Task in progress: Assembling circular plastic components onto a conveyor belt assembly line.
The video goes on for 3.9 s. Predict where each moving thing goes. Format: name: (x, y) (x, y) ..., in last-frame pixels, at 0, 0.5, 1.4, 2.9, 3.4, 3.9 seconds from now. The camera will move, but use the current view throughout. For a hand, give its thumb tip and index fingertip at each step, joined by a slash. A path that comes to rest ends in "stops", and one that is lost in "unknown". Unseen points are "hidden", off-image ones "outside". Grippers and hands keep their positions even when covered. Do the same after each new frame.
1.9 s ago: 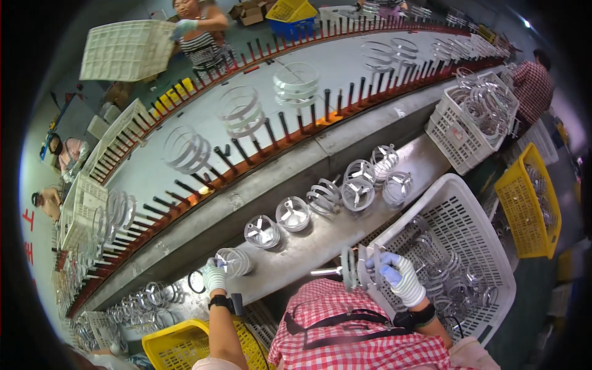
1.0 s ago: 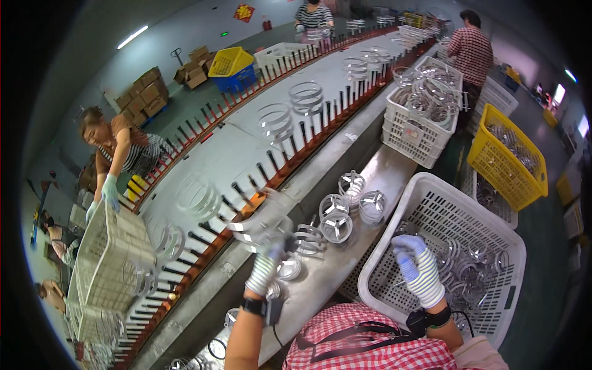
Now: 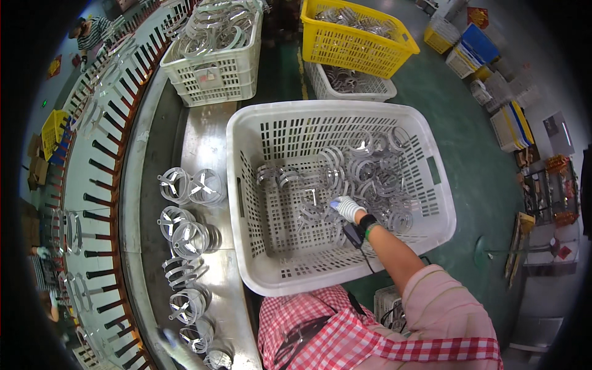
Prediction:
clear plastic ring frame: (314, 213) (304, 210) (260, 285) (214, 322) (212, 319) (210, 316)
clear plastic ring frame: hidden hidden hidden (216, 284) (194, 338) (128, 270)
left hand: (167, 333)/(157, 328) (249, 359)/(241, 356) (278, 311)/(276, 307) (211, 320)/(202, 320) (218, 330)/(202, 321) (161, 290)/(154, 280)
right hand: (330, 204)/(331, 204) (306, 213)/(308, 210) (306, 191)/(309, 187) (262, 298)/(254, 291) (239, 344)/(230, 340) (242, 342)/(225, 326)

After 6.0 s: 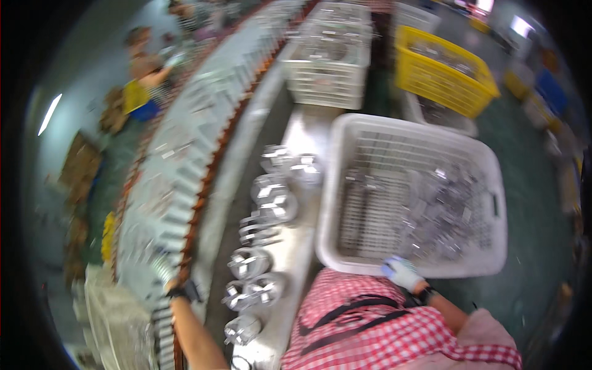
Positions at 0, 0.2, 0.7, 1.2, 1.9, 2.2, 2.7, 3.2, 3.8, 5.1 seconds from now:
clear plastic ring frame: hidden hidden (410, 230) (396, 224) (347, 216) (300, 247) (216, 208) (163, 184) (160, 199) (160, 199)
clear plastic ring frame: hidden hidden hidden hidden hidden hidden (407, 200) (407, 196) (323, 235) (285, 238)
clear plastic ring frame: hidden hidden hidden hidden hidden hidden hidden hidden (364, 157) (378, 170)
left hand: (161, 253)/(157, 246) (171, 251)/(173, 248) (278, 270)/(269, 266) (361, 267)/(355, 260) (366, 253)/(366, 256) (329, 281)/(324, 282) (239, 214)/(237, 211) (188, 190)/(188, 190) (293, 261)/(297, 257) (306, 264)/(316, 268)
right hand: (385, 268)/(386, 265) (396, 269)/(397, 265) (423, 231)/(424, 231) (402, 235)/(402, 231) (381, 192)/(376, 196) (377, 199)/(376, 202) (414, 197)/(411, 201) (419, 201)/(418, 202) (340, 233)/(342, 241) (379, 169)/(379, 170)

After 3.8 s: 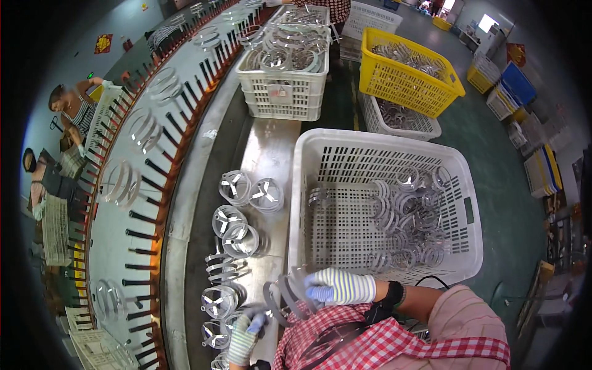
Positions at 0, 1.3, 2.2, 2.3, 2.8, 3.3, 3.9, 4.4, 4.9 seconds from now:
clear plastic ring frame: (289, 298) (246, 301) (210, 90) (202, 90) (219, 95) (231, 104) (238, 67) (237, 76) (205, 64)
clear plastic ring frame: (319, 197) (327, 180) (375, 174) (365, 158) (272, 136) (262, 141) hidden hidden (263, 95)
left hand: (262, 318)/(264, 311) (278, 326)/(288, 323) (238, 150)/(239, 153) (233, 147)/(234, 151) (218, 146)/(231, 146) (227, 150)/(241, 150) (239, 121)/(247, 128) (238, 108)/(247, 112) (219, 103)/(216, 98)
right hand: (307, 294)/(310, 298) (329, 180)/(328, 180) (383, 166)/(382, 167) (372, 152)/(373, 153) (276, 156)/(275, 157) (265, 153)/(263, 153) (250, 93)/(236, 85) (249, 67)/(238, 63) (265, 109)/(268, 113)

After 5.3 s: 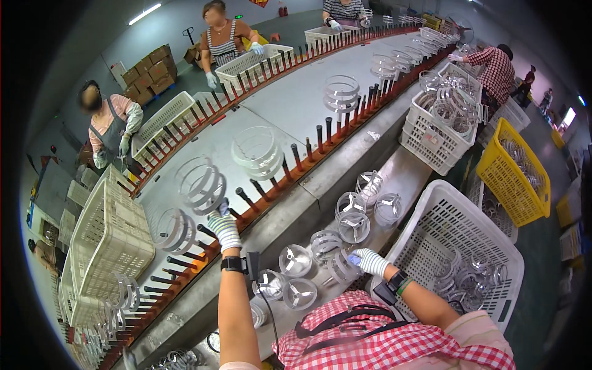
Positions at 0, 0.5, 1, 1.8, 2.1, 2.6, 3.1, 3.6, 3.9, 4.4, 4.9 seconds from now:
clear plastic ring frame: (202, 185) (174, 220) (130, 284) (130, 284) (130, 284) hidden hidden hidden hidden hidden hidden
clear plastic ring frame: (342, 266) (338, 264) (335, 270) (184, 214) (170, 225) (132, 285) (132, 285) hidden hidden hidden hidden
clear plastic ring frame: (326, 246) (326, 246) (326, 246) (324, 252) (344, 260) (311, 273) (302, 290) (178, 258) (204, 281) (229, 272) (213, 299)
clear plastic ring frame: (295, 261) (295, 261) (295, 261) (295, 261) (295, 261) (295, 261) (295, 261) (286, 267) (296, 255) (325, 210) (286, 116)
left hand: (223, 203)/(220, 211) (198, 228)/(196, 224) (306, 285)/(309, 276) (215, 222)/(208, 218) (197, 225)/(199, 224) (282, 282)/(273, 260) (269, 245)/(264, 231) (213, 244)/(211, 233) (244, 272)/(244, 264) (267, 269)/(269, 261) (242, 283)/(248, 278)
right hand: (350, 259)/(350, 257) (350, 249)/(350, 257) (349, 254)/(347, 262) (334, 253)/(340, 253) (348, 255)/(354, 255) (329, 276)/(334, 272) (307, 289)/(312, 276) (283, 265)/(284, 254) (309, 246)/(311, 243) (355, 231)/(343, 228) (279, 144)/(276, 135)

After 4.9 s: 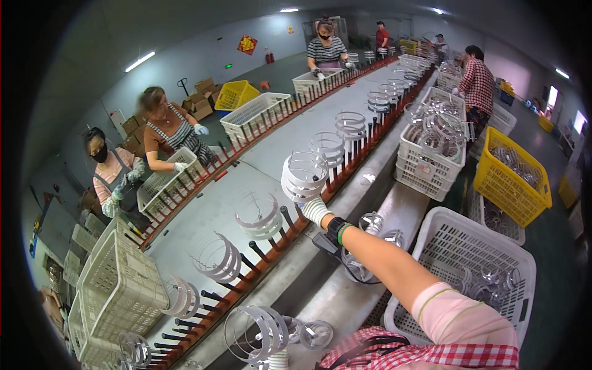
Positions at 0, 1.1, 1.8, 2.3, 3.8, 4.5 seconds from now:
clear plastic ring frame: (254, 333) (342, 296) (367, 322) (380, 334) (194, 249) (163, 272)
clear plastic ring frame: (304, 176) (330, 156) hidden hidden hidden hidden
clear plastic ring frame: hidden (495, 287) (469, 286) (483, 292) (466, 291) (441, 291)
left hand: (274, 321)/(278, 316) (371, 312)/(369, 311) (389, 320)/(383, 320) (391, 348)/(387, 345) (211, 258)/(209, 255) (188, 281)/(182, 280)
right hand: (297, 200)/(293, 192) (453, 309)/(451, 311) (465, 294)/(465, 294) (481, 290)/(482, 292) (469, 298)/(469, 295) (434, 302)/(432, 301)

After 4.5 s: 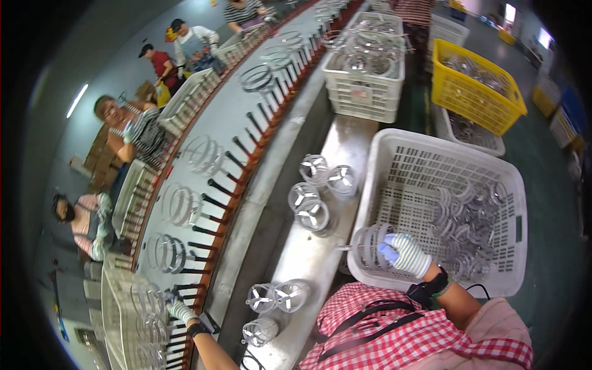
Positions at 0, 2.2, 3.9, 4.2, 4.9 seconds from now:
clear plastic ring frame: (372, 246) (372, 246) (218, 164) (196, 186) hidden
clear plastic ring frame: hidden hidden (450, 240) (421, 231) (372, 251)
left hand: (169, 298)/(165, 299) (347, 277)/(344, 278) (238, 172)/(239, 181) (231, 198)/(225, 198) (370, 281)/(370, 278)
right hand: (380, 251)/(379, 249) (490, 203)/(489, 204) (466, 242)/(464, 244) (438, 240)/(438, 234) (463, 189)/(463, 187)

